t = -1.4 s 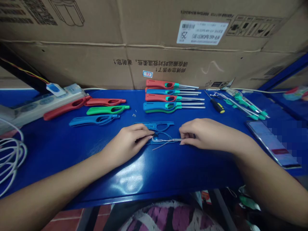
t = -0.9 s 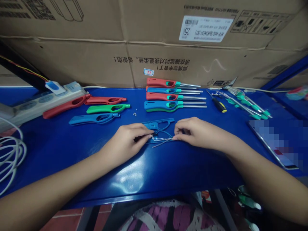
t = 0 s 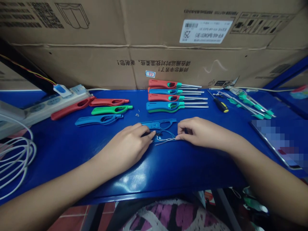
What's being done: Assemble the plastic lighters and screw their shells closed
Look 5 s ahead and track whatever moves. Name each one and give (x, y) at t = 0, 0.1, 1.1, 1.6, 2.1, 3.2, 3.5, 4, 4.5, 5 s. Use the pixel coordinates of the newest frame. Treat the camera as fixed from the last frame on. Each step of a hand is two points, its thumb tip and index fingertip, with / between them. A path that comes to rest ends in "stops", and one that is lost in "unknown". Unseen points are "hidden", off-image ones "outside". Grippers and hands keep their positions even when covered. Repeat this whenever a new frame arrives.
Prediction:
left hand: (152, 141)/(156, 134) (153, 142)/(157, 134) (158, 146)/(166, 138) (154, 146)/(161, 138) (149, 147)/(163, 140) (149, 148)/(163, 143) (149, 148)/(161, 143) (150, 148)/(162, 143) (150, 147)/(164, 143) (150, 145)/(163, 140)
right hand: (176, 138)/(182, 138) (177, 137)/(182, 138) (168, 136)/(170, 140) (171, 140)/(170, 142) (172, 136)/(171, 132) (175, 137)/(174, 140) (174, 137)/(171, 140) (176, 139)/(171, 143) (175, 140)/(170, 142) (180, 130)/(174, 127)

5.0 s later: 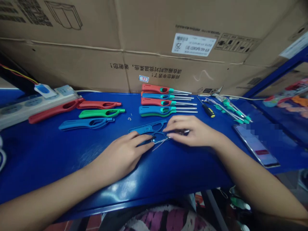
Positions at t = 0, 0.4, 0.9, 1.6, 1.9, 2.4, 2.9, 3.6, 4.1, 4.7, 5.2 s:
blue lighter body with metal nozzle tube: (158, 139) (158, 140) (159, 141) (158, 141) (158, 141) (157, 142) (157, 141) (157, 142) (156, 143) (155, 144) (153, 147)
small green plastic trigger: hidden hidden hidden hidden (225, 94) (182, 119) (176, 125) (182, 131) (177, 129) (161, 139) (155, 142)
left hand: (142, 150)/(155, 145) (140, 149)/(157, 145) (139, 148)/(157, 144) (139, 148)/(154, 142) (141, 149)/(153, 143) (140, 147)/(154, 142) (143, 148)/(154, 142) (146, 150)/(154, 143) stops
right hand: (172, 135)/(166, 132) (221, 105)/(219, 102) (216, 108)/(217, 106) (213, 103)/(215, 102) (221, 97)/(222, 94) (181, 121)/(181, 116) (177, 126)/(178, 122) (186, 126)/(180, 125) (177, 134)/(178, 129) (167, 142)/(166, 144) (161, 144)/(161, 146)

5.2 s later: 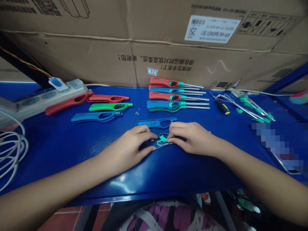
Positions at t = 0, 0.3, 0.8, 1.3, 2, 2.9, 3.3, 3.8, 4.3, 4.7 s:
right hand: (169, 140)/(169, 142) (169, 140)/(169, 143) (171, 142)/(168, 142) (171, 144)/(166, 143) (170, 145)/(167, 135) (177, 143)/(180, 142) (175, 142)/(179, 140) (181, 143)/(187, 140) (181, 137)/(182, 136) (182, 143)/(177, 142)

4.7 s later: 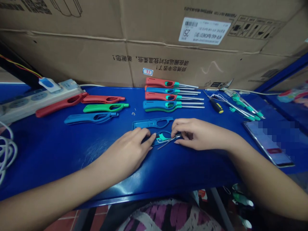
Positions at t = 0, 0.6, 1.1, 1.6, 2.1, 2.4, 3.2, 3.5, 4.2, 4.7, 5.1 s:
blue lighter body with metal nozzle tube: (160, 139) (161, 138) (162, 139) (162, 139) (163, 138) (164, 138) (164, 139) (154, 143) (154, 142) (158, 140) (158, 140)
clear lighter fuel tank: hidden hidden hidden hidden hidden hidden (211, 89) (156, 130) (148, 131) (147, 137) (150, 136)
left hand: (152, 148)/(157, 136) (151, 147)/(157, 135) (150, 145)/(159, 136) (149, 144)/(159, 136) (149, 144)/(159, 136) (150, 144)/(160, 137) (155, 144)/(162, 132) (158, 136)/(162, 129) (154, 130)/(151, 131) (155, 140)/(150, 137) (151, 130)/(144, 145)
right hand: (178, 142)/(173, 141) (179, 129)/(176, 129) (231, 99)/(226, 97) (244, 96)/(242, 94) (248, 94)/(255, 84) (229, 93)/(234, 89) (205, 88)/(207, 89) (155, 137)/(159, 135) (164, 148)/(163, 147) (163, 140)/(165, 140) (162, 138)/(163, 139)

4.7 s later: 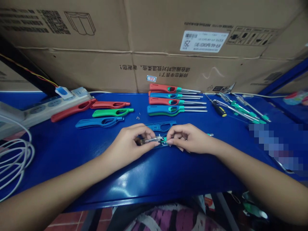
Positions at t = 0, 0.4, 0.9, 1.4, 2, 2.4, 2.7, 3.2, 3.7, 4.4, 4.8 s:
left hand: (159, 143)/(155, 140) (156, 134)/(149, 148) (157, 135)/(151, 149) (157, 136)/(151, 150) (157, 136)/(150, 150) (156, 136)/(150, 150) (157, 136)/(152, 150) (160, 140)/(161, 141) (161, 141)/(163, 143) (156, 144)/(156, 140) (152, 148)/(154, 145)
right hand: (167, 143)/(169, 143) (166, 141)/(167, 143) (166, 141)/(166, 142) (166, 141)/(166, 142) (165, 140)/(165, 142) (165, 140)/(165, 143) (164, 140)/(164, 143) (165, 134)/(167, 136) (166, 134)/(168, 136) (167, 131)/(166, 132) (167, 132)/(166, 133)

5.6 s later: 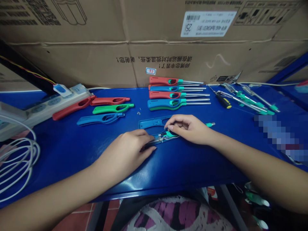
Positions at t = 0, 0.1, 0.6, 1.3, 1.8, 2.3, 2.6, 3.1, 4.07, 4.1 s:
blue lighter shell cover half: (157, 122) (157, 122) (157, 122) (157, 122) (157, 122) (157, 122) (157, 122) (157, 122) (160, 114) (160, 116)
left hand: (153, 147)/(156, 143) (151, 146)/(155, 144) (153, 143)/(154, 143) (154, 143)/(153, 144) (153, 147)/(153, 134) (152, 141)/(157, 133) (154, 141)/(161, 136) (152, 141)/(168, 137) (154, 133)/(162, 121) (153, 131)/(161, 118)
right hand: (167, 128)/(166, 130) (167, 128)/(166, 130) (172, 148)/(160, 144) (169, 155)/(161, 143) (179, 121)/(172, 119) (176, 128)/(171, 125) (180, 135)/(175, 136) (178, 134)/(175, 138) (176, 119)/(176, 118) (176, 120)/(176, 118)

